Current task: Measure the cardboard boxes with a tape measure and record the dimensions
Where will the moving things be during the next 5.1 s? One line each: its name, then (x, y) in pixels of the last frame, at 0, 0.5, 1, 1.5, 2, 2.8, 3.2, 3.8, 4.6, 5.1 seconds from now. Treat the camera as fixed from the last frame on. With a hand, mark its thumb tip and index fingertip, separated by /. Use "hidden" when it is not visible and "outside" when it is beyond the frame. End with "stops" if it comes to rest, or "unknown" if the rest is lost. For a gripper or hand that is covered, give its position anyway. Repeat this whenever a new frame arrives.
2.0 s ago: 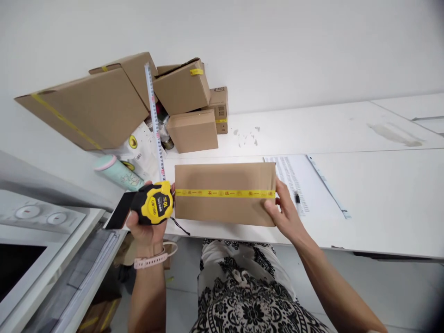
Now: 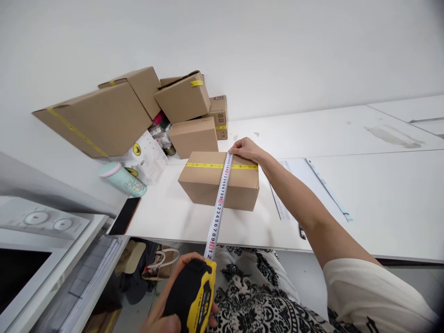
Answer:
yellow and black tape measure: (205, 283) (213, 279) (234, 229) (235, 216) (229, 214) stops
pen with black cap: (302, 231) (302, 231) (300, 213) (347, 209) (352, 214) (349, 207) (350, 211) (347, 212) (350, 211) (351, 210)
right hand: (229, 153)/(233, 154) (247, 197)/(245, 200) (296, 206)/(302, 206) (336, 203)/(333, 202) (318, 203)/(319, 210) (314, 205)/(318, 211) (314, 208)/(323, 214) stops

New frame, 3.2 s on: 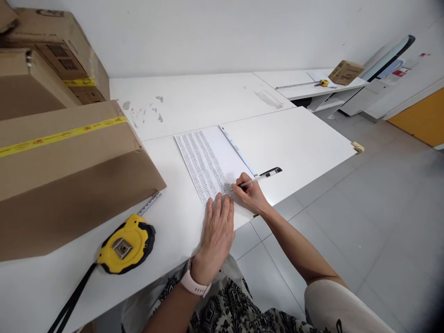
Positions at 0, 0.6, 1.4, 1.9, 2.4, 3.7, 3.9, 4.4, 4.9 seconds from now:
right hand: (231, 185)/(240, 189) (230, 186)/(239, 189) (232, 185)/(239, 188) (232, 185)/(240, 188) (233, 185)/(240, 188) (234, 184)/(241, 187) (234, 184)/(242, 187) (235, 184)/(242, 187) (237, 179)/(242, 182)

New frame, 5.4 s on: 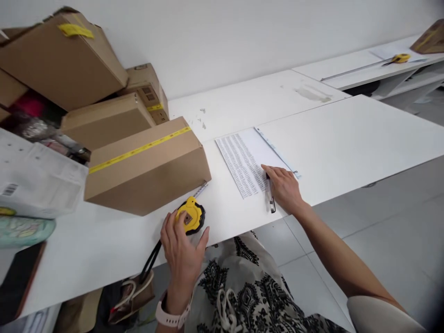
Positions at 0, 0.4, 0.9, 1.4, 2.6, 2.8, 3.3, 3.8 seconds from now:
yellow and black tape measure: (190, 217) (186, 225) (131, 233) (109, 225) (178, 159) (179, 161) (165, 167) (61, 219)
cardboard box with yellow tape stripe: (147, 167) (147, 167) (147, 167) (156, 170) (188, 194) stops
pen with black cap: (270, 192) (267, 197) (263, 204) stops
left hand: (205, 225)/(189, 211) (192, 236)/(166, 212) (141, 253)/(96, 225) (82, 258)/(86, 204) (187, 140)/(188, 147) (184, 143)/(187, 150) (164, 154)/(172, 159) (19, 211)/(47, 212)
right hand: (275, 178)/(263, 166) (249, 181)/(242, 174) (218, 171)/(213, 161) (206, 174)/(204, 154) (225, 164)/(221, 135) (224, 150)/(213, 137) (216, 151)/(207, 147) (209, 155)/(202, 151)

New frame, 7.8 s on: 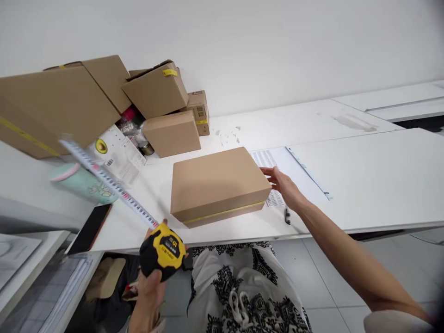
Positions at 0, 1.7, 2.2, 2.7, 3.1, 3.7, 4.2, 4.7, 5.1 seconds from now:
yellow and black tape measure: (162, 252) hidden hidden hidden (231, 235) (226, 225) (218, 220) stops
cardboard box with yellow tape stripe: (219, 186) (209, 170) stops
pen with black cap: (287, 215) (287, 215) (287, 215) (287, 215) (288, 204) (312, 191) (324, 197) (331, 192) (330, 194)
right hand: (273, 165)/(257, 170) (220, 141)/(222, 143) (219, 141)/(223, 144) (225, 156)/(225, 164) (285, 185)/(291, 193) (305, 187)/(300, 182) (302, 185)/(298, 185) (298, 188)/(307, 196) (298, 192)/(308, 197)

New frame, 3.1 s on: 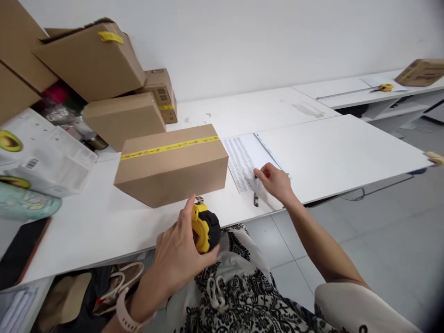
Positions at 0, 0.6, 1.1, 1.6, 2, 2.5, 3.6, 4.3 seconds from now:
yellow and black tape measure: (205, 228) (202, 217) (195, 211) stops
pen with black cap: (256, 190) (276, 175) (285, 179) (290, 174) stops
left hand: (214, 243)/(193, 197) (204, 221)/(206, 196) (272, 229)/(276, 201) (264, 212)/(272, 195) stops
right hand: (253, 171)/(258, 178) (270, 171)/(266, 168) (268, 170)/(265, 170) (265, 173)/(272, 179) (265, 177)/(273, 180) stops

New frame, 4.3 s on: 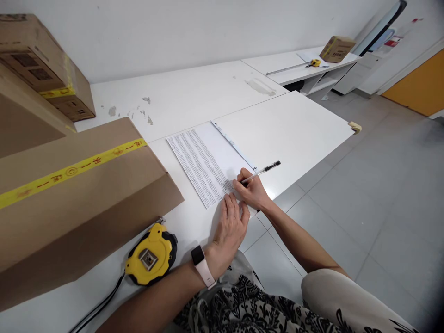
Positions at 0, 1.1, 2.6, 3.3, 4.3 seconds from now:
yellow and black tape measure: (151, 255) (151, 255) (151, 255) (151, 255) outside
pen with black cap: (258, 173) (258, 173) (261, 171) (253, 186) (234, 190)
left hand: (239, 222)/(242, 202) (238, 221)/(242, 202) (239, 222)/(242, 202) (238, 226)/(243, 204) outside
right hand: (233, 183)/(242, 185) (234, 182)/(242, 185) (237, 182)/(243, 184) (239, 173)/(236, 170) (196, 202)/(189, 184)

